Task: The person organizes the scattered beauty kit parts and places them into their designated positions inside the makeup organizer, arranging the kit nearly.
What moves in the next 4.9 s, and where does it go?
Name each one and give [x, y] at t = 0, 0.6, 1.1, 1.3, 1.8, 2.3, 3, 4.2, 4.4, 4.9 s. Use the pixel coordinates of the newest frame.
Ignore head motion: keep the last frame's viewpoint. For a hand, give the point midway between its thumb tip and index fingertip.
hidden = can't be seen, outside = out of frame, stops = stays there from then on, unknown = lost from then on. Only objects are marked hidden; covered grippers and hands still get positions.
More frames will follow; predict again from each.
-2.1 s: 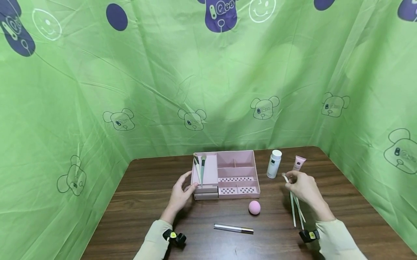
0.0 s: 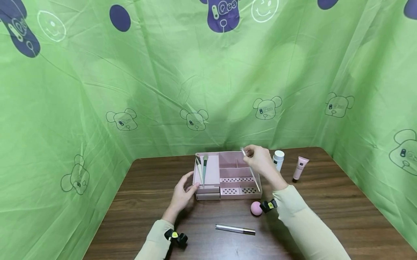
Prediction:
thin pale makeup brush: [251, 171] [240, 168] [234, 166] [232, 165] [222, 167] [216, 168] [211, 171] stops
right hand: [244, 154] [234, 152] [228, 151] [227, 151] [219, 153] [215, 155] [218, 156] [239, 159] [243, 160] [256, 164]

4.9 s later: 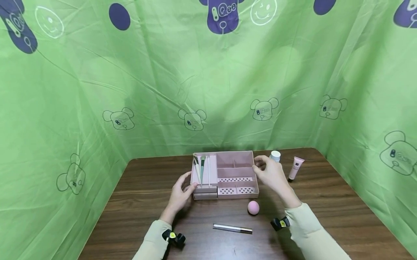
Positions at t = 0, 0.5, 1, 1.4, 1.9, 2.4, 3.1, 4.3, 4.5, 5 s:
right hand: [254, 164] [265, 167] [278, 173] [283, 177] [289, 182] [292, 184] [296, 189] [297, 197] stops

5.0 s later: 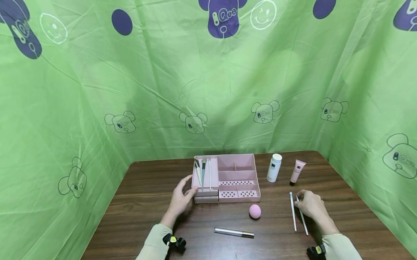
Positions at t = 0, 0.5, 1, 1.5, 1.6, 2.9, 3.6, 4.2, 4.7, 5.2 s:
thin mint-white makeup brush: [302, 215] [301, 213] [293, 206] [283, 198] [282, 197] [254, 180] [244, 175] [234, 171] [227, 169] [221, 170]
right hand: [298, 201] [297, 198] [289, 191] [280, 184] [279, 182] [252, 166] [241, 161] [230, 158] [224, 157] [218, 157]

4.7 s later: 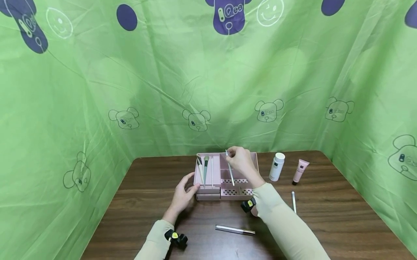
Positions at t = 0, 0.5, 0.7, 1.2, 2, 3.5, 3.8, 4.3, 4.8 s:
thin mint-white makeup brush: [230, 168] [224, 168] [221, 168] [217, 168] [213, 172] stops
right hand: [226, 155] [221, 155] [218, 155] [215, 156] [216, 153] [234, 158] [240, 160] [250, 164] [260, 169]

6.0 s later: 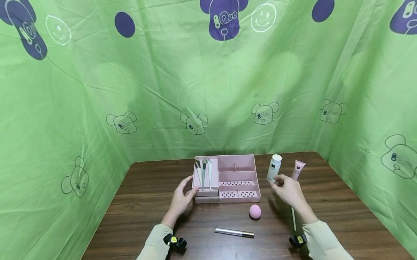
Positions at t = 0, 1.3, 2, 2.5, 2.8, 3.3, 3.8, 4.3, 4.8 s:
thin mint-white makeup brush: [294, 214] [294, 214] [294, 214] [293, 210] [293, 210] [293, 210] [292, 208] [288, 201] [285, 196]
right hand: [274, 183] [284, 194] [291, 199] [291, 202] [291, 203] [289, 203] [287, 199] [283, 193] [278, 187]

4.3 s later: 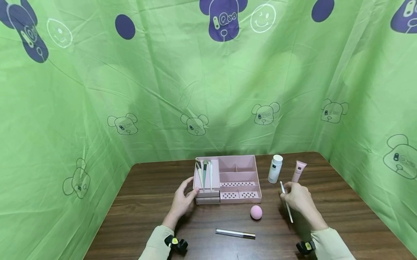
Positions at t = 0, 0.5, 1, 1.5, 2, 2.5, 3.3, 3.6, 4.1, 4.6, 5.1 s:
thin mint-white makeup brush: [287, 202] [282, 197] [278, 194] [273, 190] [264, 183] [254, 180] [243, 175] [239, 173] [234, 171] [227, 169] [219, 167]
right hand: [284, 194] [279, 188] [277, 184] [271, 180] [261, 174] [252, 171] [240, 166] [235, 164] [230, 162] [223, 161] [215, 159]

